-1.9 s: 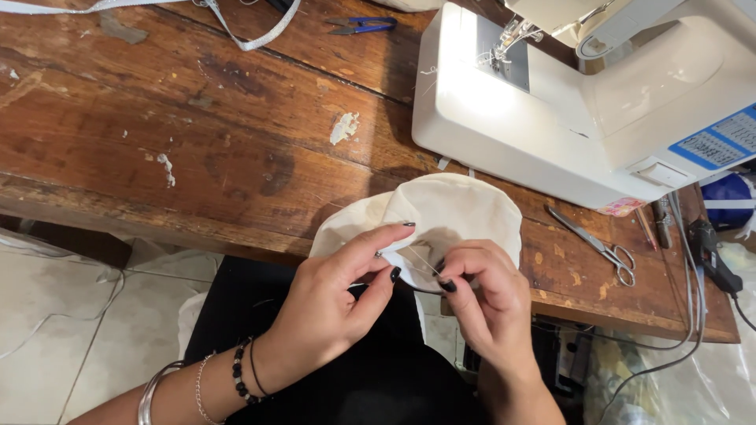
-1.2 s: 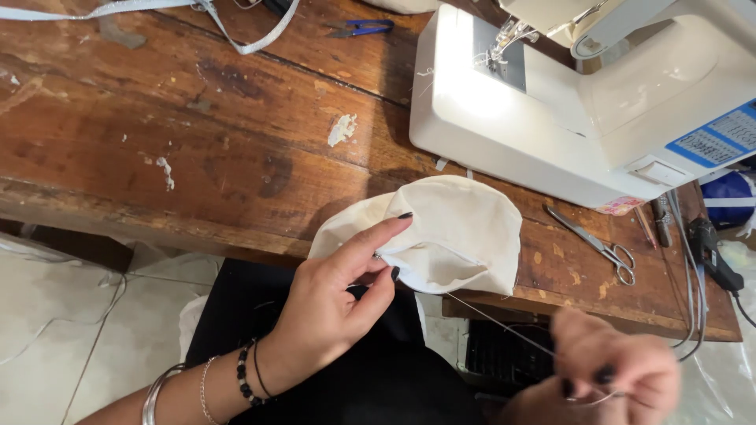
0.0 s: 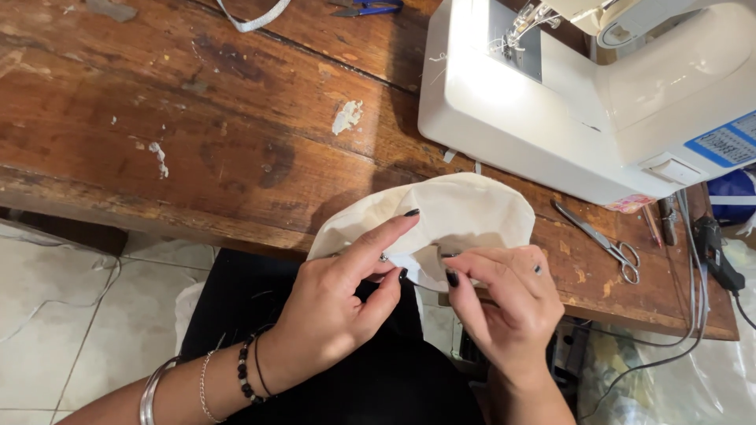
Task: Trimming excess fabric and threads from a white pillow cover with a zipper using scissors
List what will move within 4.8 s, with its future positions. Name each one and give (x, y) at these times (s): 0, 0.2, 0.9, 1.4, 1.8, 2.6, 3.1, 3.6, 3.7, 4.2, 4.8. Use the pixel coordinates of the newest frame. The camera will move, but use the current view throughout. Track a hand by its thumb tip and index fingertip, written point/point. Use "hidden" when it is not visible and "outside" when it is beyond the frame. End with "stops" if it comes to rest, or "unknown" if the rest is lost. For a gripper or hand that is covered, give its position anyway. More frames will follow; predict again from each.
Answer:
white zippered pillow cover: (432, 224) (438, 221) (449, 223) (439, 222) (426, 223) (428, 226) (430, 230) (433, 233) (437, 231) (436, 237) (436, 242)
white thread: (435, 277) hidden hidden hidden hidden (421, 275) (437, 276) (450, 275) (449, 275) (447, 278) (388, 365)
right hand: (450, 267)/(451, 265) (429, 273)/(428, 265) (420, 262)/(420, 261) (423, 266)/(422, 262) (435, 271)/(434, 266) (435, 267)/(439, 268) (458, 275)/(457, 271) (474, 276)/(476, 272) (455, 283)/(454, 269) (478, 279)/(482, 279) (560, 406)/(551, 415)

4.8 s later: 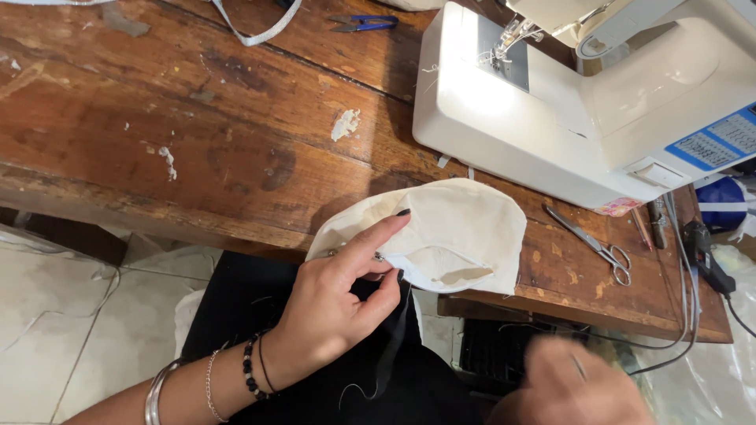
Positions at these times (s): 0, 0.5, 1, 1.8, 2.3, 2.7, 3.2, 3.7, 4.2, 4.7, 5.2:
white zippered pillow cover: (425, 233) (432, 218) (434, 220) (441, 226) (502, 246) stops
white thread: (384, 360) (384, 360) (418, 330) (468, 287) (474, 252) (481, 217) (491, 159) (505, 148) (467, 187) (445, 269) (439, 221)
left hand: (392, 282)/(402, 220) (397, 281)/(406, 220) (395, 282)/(404, 219) (397, 274)/(421, 237) (448, 264)/(419, 269) (452, 183)/(442, 195) (551, 94)/(516, 118) (580, 77)/(530, 119) (536, 52)/(516, 115) (343, 241)/(352, 249) (400, 240)/(407, 260)
right hand: (551, 402)/(543, 411) (415, 264)/(417, 265) (417, 285)/(427, 263) (517, 292)/(508, 297) (501, 238)/(483, 239) (580, 168)/(587, 145) (472, 180)/(465, 155) (481, 162)/(460, 159) (530, 168)/(522, 177) (543, 270)/(528, 268) (528, 333)/(498, 328)

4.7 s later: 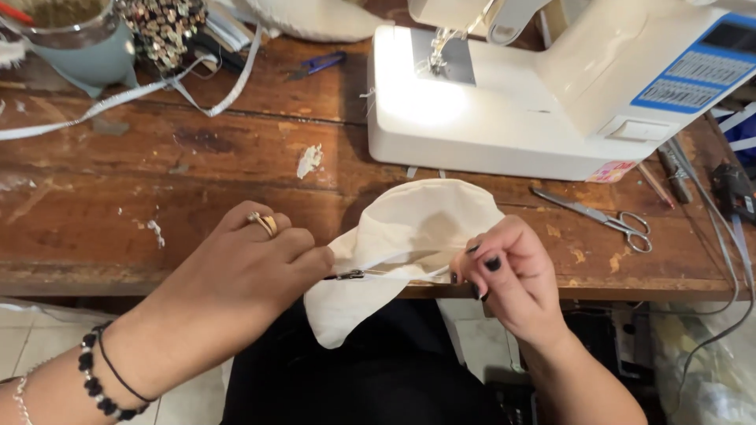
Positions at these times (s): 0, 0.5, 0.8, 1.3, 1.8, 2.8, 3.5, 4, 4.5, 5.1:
white thread: (402, 275) (377, 232) (360, 203) (347, 269) (359, 267) (363, 278) (394, 284) (394, 287) (376, 293) (370, 277)
left hand: (301, 269)/(310, 275) (345, 258)/(362, 274) (354, 264)/(367, 286) (337, 264)/(335, 292) (336, 283)/(344, 268) (355, 289)/(339, 306) (325, 288)/(333, 287) (272, 302)/(276, 302) (270, 285)/(276, 282) (352, 268)/(380, 266)
right hand: (492, 258)/(481, 258) (449, 323)/(428, 324) (363, 165)/(365, 151) (356, 277)/(359, 271) (373, 267)/(379, 268) (360, 301)/(363, 281) (451, 284)/(456, 285) (471, 281)/(474, 285) (431, 293)/(429, 292) (391, 277)/(383, 265)

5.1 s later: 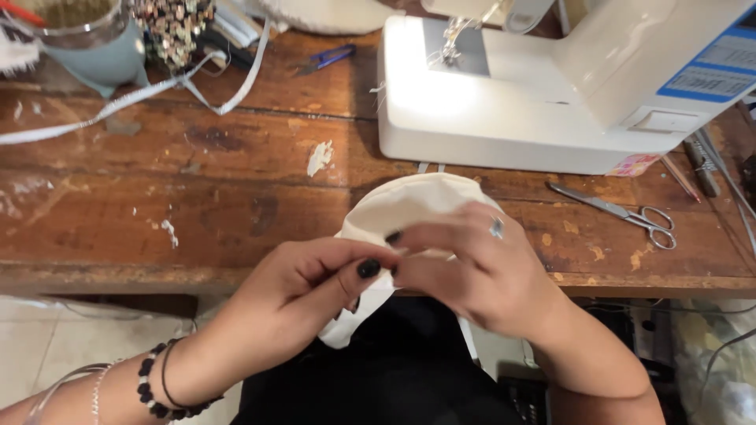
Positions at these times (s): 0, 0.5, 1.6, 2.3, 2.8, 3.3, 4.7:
white thread: (386, 277) (381, 262) (378, 272) (397, 279) (389, 313) (389, 316) (383, 292)
left hand: (370, 269)/(397, 266) (359, 254)/(370, 275) (356, 280)/(372, 279) (371, 292)/(381, 295) (356, 317)/(361, 322) (371, 324)/(383, 325) (295, 274)/(279, 291)
right hand: (409, 278)/(401, 267) (411, 272)/(404, 248) (400, 284)/(402, 276) (422, 290)/(419, 281) (425, 329)/(425, 312) (410, 321)/(405, 309) (452, 299)/(450, 298)

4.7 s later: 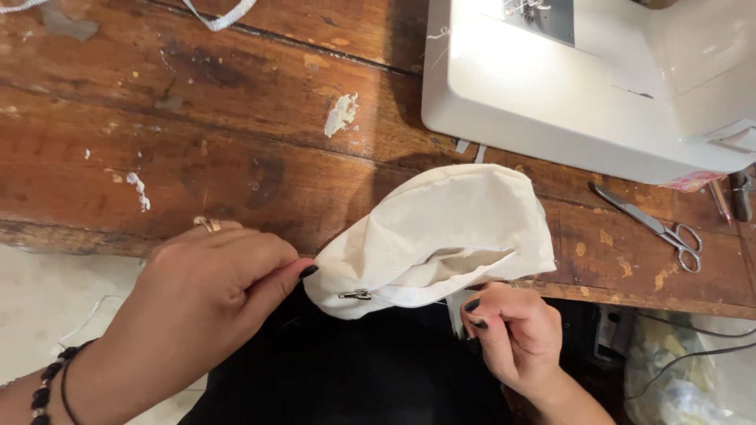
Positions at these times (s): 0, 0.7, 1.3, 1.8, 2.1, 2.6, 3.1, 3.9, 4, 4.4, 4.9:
white zippered pillow cover: (428, 238) (428, 238) (428, 238) (428, 238) (467, 249) (466, 244) (467, 240) (472, 239) (472, 237) (472, 236) (470, 249)
silver scissors: (652, 224) (652, 224) (652, 224) (645, 228) (653, 253) (663, 268) (555, 336) (542, 317) (541, 315) (541, 319) (627, 314)
white thread: (408, 297) (409, 244) (429, 223) hidden hidden hidden (457, 269) hidden hidden hidden hidden
left hand: (303, 264)/(280, 282) (424, 294)/(421, 257) (450, 226)/(439, 244) (445, 254)/(445, 258) (452, 276)/(414, 282) (453, 263)/(417, 269) (453, 263)/(431, 270) (460, 267)/(424, 274) (460, 266)/(425, 274) (461, 260)/(423, 270) (440, 215)/(453, 220)
right hand: (484, 313)/(480, 312) (502, 249)/(473, 236) (651, 219)/(641, 202) (678, 271)/(662, 234) (698, 306)/(677, 266) (687, 327)/(683, 289) (559, 408)/(586, 360) (548, 368)/(586, 339) (547, 368)/(586, 338) (546, 372)/(589, 340) (621, 374)/(617, 331)

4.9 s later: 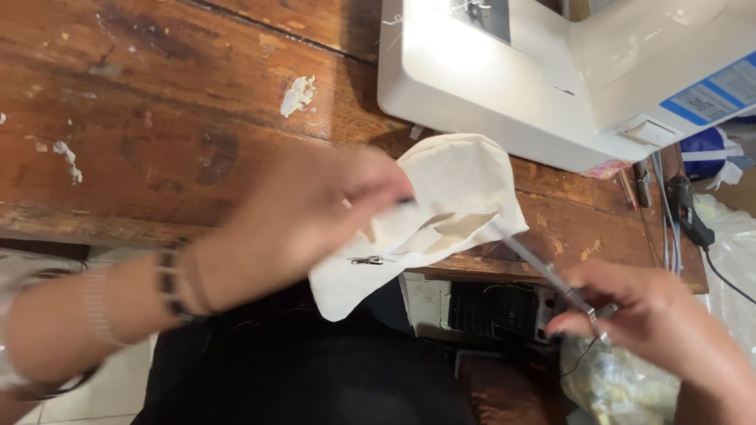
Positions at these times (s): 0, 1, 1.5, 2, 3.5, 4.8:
white zippered pillow cover: (425, 221) (429, 206) (395, 200) (385, 192) (450, 188) (415, 209)
silver scissors: (561, 287) (621, 226) (621, 226) (621, 226) (593, 260) (477, 281)
left hand: (397, 188)/(409, 195) (389, 227)/(381, 217) (349, 197)/(356, 199) (343, 209)/(355, 188) (425, 183)/(410, 194) (448, 211)/(442, 228)
right hand: (558, 339)/(553, 300) (493, 216)/(484, 222) (470, 222)/(468, 226) (462, 202)/(458, 201) (564, 278)/(579, 248) (472, 268)/(470, 276)

